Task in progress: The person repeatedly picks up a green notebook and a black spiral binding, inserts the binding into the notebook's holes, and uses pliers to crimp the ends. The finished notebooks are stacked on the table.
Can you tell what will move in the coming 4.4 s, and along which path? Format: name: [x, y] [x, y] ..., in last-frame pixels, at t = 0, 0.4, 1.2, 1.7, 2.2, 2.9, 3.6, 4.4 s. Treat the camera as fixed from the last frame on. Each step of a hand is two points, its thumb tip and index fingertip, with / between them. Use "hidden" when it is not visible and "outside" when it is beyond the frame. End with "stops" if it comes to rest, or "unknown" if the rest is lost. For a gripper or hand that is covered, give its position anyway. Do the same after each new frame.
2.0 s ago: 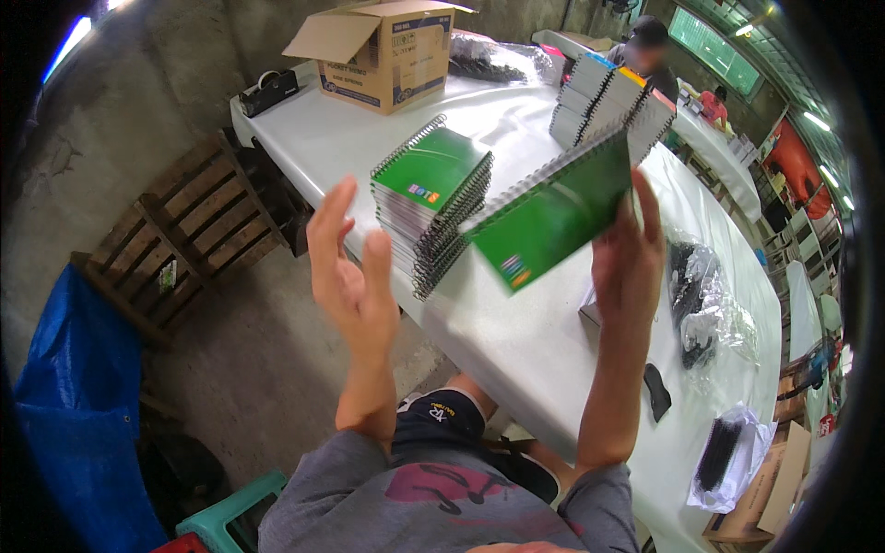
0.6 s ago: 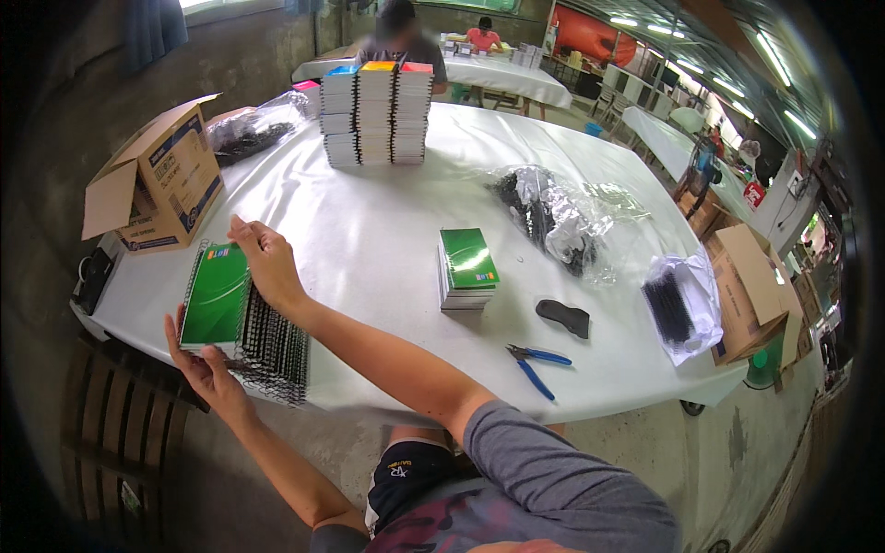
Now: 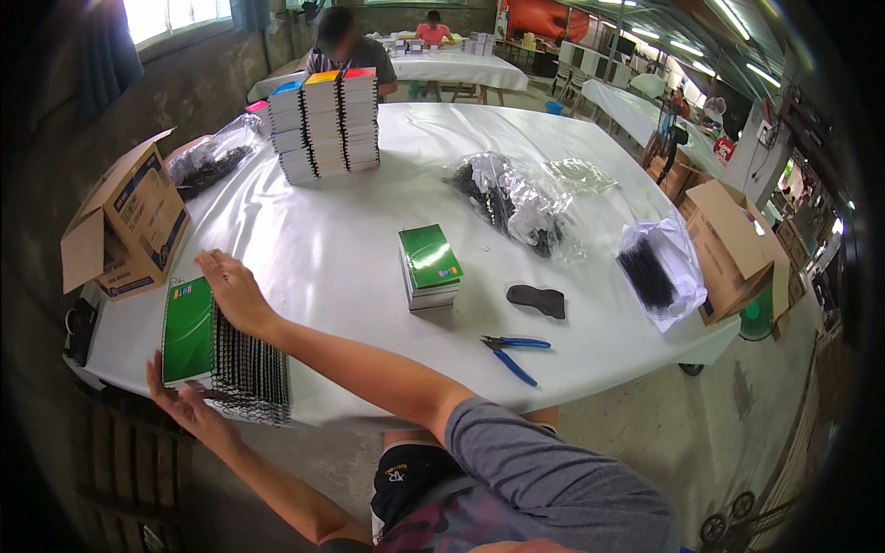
green spiral notebook: [430, 256] [425, 257] [391, 341] [393, 369] [395, 367] [402, 369] [402, 365] [409, 371]
black spiral coil: hidden hidden hidden hidden [628, 258] [463, 352] [455, 357] [477, 365]
left hand: [176, 394]/[150, 364] [168, 530]/[138, 509] [376, 350]/[376, 342] [421, 364]/[385, 358] [427, 363]/[397, 357] [441, 359]/[417, 361] [447, 363]/[418, 354] [440, 371]/[406, 362]
right hand: [206, 256]/[203, 262] [432, 252]/[455, 222] [515, 309]/[520, 285] [629, 278]/[634, 270] [635, 255]/[634, 236] [463, 354]/[451, 343] [453, 352]/[442, 353] [498, 321]/[486, 307]

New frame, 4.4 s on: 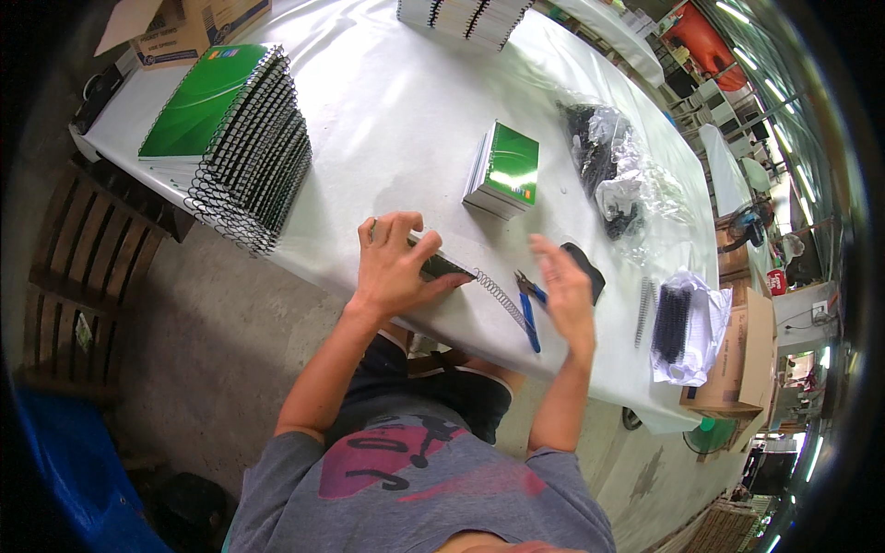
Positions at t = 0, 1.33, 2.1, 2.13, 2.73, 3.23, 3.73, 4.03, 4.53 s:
green spiral notebook: [431, 263] [435, 269] [434, 270] [435, 270] [441, 274] [444, 274] stops
black spiral coil: [502, 299] [499, 312] [499, 312] [498, 309] [488, 301] [479, 291] [466, 281] [461, 276] [460, 265]
black rubber pad: [585, 270] [486, 264] [475, 271] [475, 264] [469, 253] [468, 256] [452, 234] [442, 231] [509, 229]
left hand: [460, 281]/[433, 251] [460, 294]/[435, 260] [453, 288]/[429, 252] [452, 287]/[429, 252] [448, 281]/[431, 246] [449, 278]/[420, 232] [451, 282]/[404, 222] [451, 281]/[405, 222] [442, 260]/[406, 225]
right hand: [544, 268]/[541, 246] [490, 268]/[479, 258] [478, 263]/[465, 255] [477, 262]/[463, 254] [479, 252]/[464, 243] [470, 250]/[456, 243] [463, 241]/[450, 235] [453, 237]/[442, 227] [519, 241]/[511, 221]

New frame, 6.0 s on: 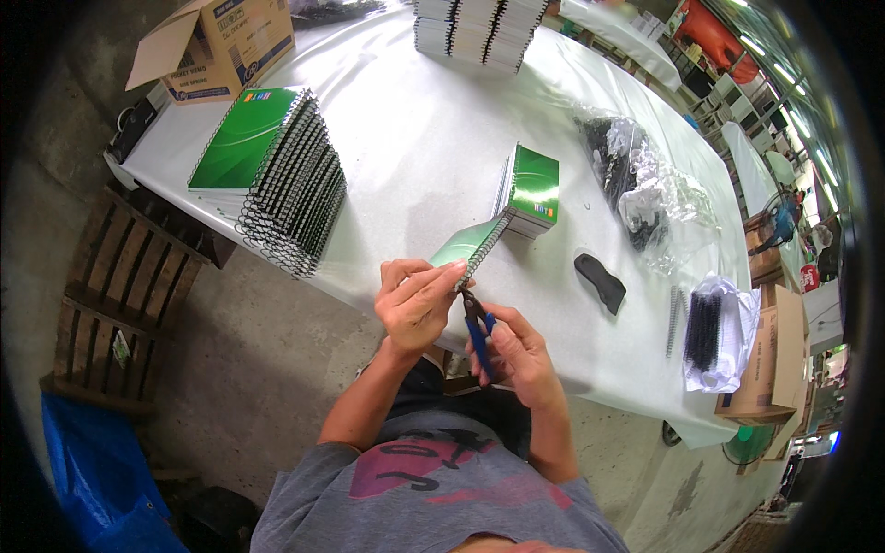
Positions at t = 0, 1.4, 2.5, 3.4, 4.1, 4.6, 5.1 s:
green spiral notebook: [466, 249] [228, 125] [244, 135] stops
green spiral notebook: [534, 184] [534, 184] [540, 190] [460, 283] stops
black spiral coil: [485, 247] [199, 107] [213, 129] stops
black spiral coil: [675, 321] [675, 321] [675, 321] [673, 301] [546, 301] [535, 303] [535, 307]
blue-handled pliers: [477, 325] hidden [581, 318] stops
left hand: [453, 282]/[458, 262] [186, 170]/[177, 160] [253, 377]/[211, 320] [475, 290]/[480, 283] [504, 304]/[477, 284] [509, 305]/[488, 287] [511, 306]/[492, 280]
right hand: [495, 335]/[474, 313] [271, 71]/[281, 53] [541, 198]/[560, 204] [662, 305]/[674, 301] [551, 307]/[544, 292] [532, 309]/[525, 294] [531, 316]/[525, 296]

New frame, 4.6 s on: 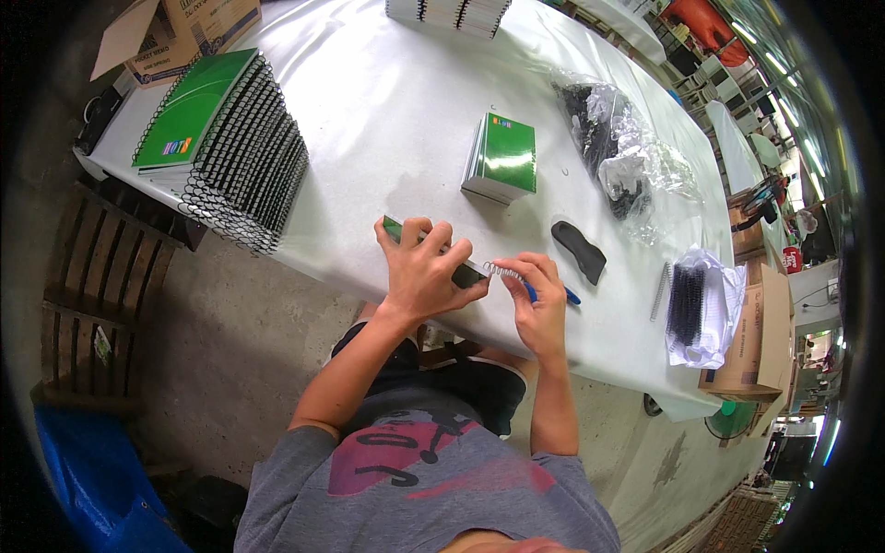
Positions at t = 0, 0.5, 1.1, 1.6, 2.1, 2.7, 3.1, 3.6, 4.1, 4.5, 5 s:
green spiral notebook: [437, 253] [437, 252] [439, 253] [439, 268] [438, 265] [436, 264] [425, 257] [437, 261] [445, 269] stops
black spiral coil: [509, 274] [509, 277] [504, 277] [512, 314] [507, 317] [520, 321] [510, 302] [501, 297] [510, 299] [500, 292] [476, 277]
black rubber pad: [579, 252] [579, 252] [579, 252] [571, 239] [492, 271] [495, 279] [476, 250] [479, 248] [446, 249] [430, 244] [430, 221]
left hand: [483, 275]/[459, 256] [485, 275]/[464, 249] [475, 277]/[463, 245] [474, 299]/[452, 259] [470, 299]/[447, 264] [465, 292]/[431, 255] [460, 281]/[426, 245] [450, 281]/[424, 249] [443, 276]/[403, 226] [439, 278]/[398, 218] [444, 282]/[402, 210]
right hand: [507, 279]/[499, 263] [506, 286]/[499, 265] [504, 278]/[496, 258] [581, 264]/[583, 235] [493, 279]/[483, 272] [490, 272]/[481, 264] [476, 254]/[467, 244] [472, 249]/[465, 244] [449, 250]/[444, 238] [441, 244]/[437, 230] [442, 228]/[441, 215]

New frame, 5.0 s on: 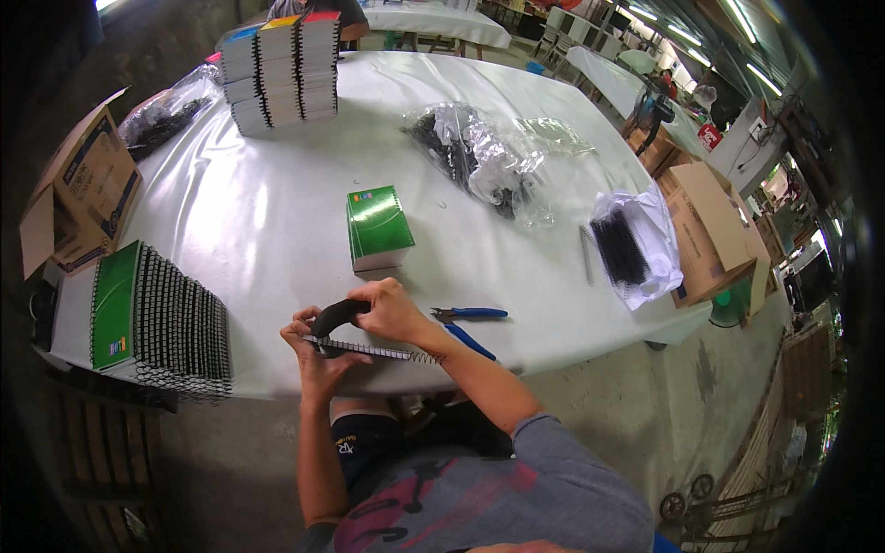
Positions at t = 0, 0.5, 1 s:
green spiral notebook: [362, 350] [367, 347] [365, 325]
black spiral coil: [379, 351] [380, 343] [371, 307]
black rubber pad: [339, 314] [337, 312] [519, 271]
left hand: [374, 360]/[313, 315] [362, 343]/[320, 318] [333, 326]/[325, 316]
right hand: [354, 313]/[348, 304] [360, 307]/[351, 296] [522, 287]/[533, 246]

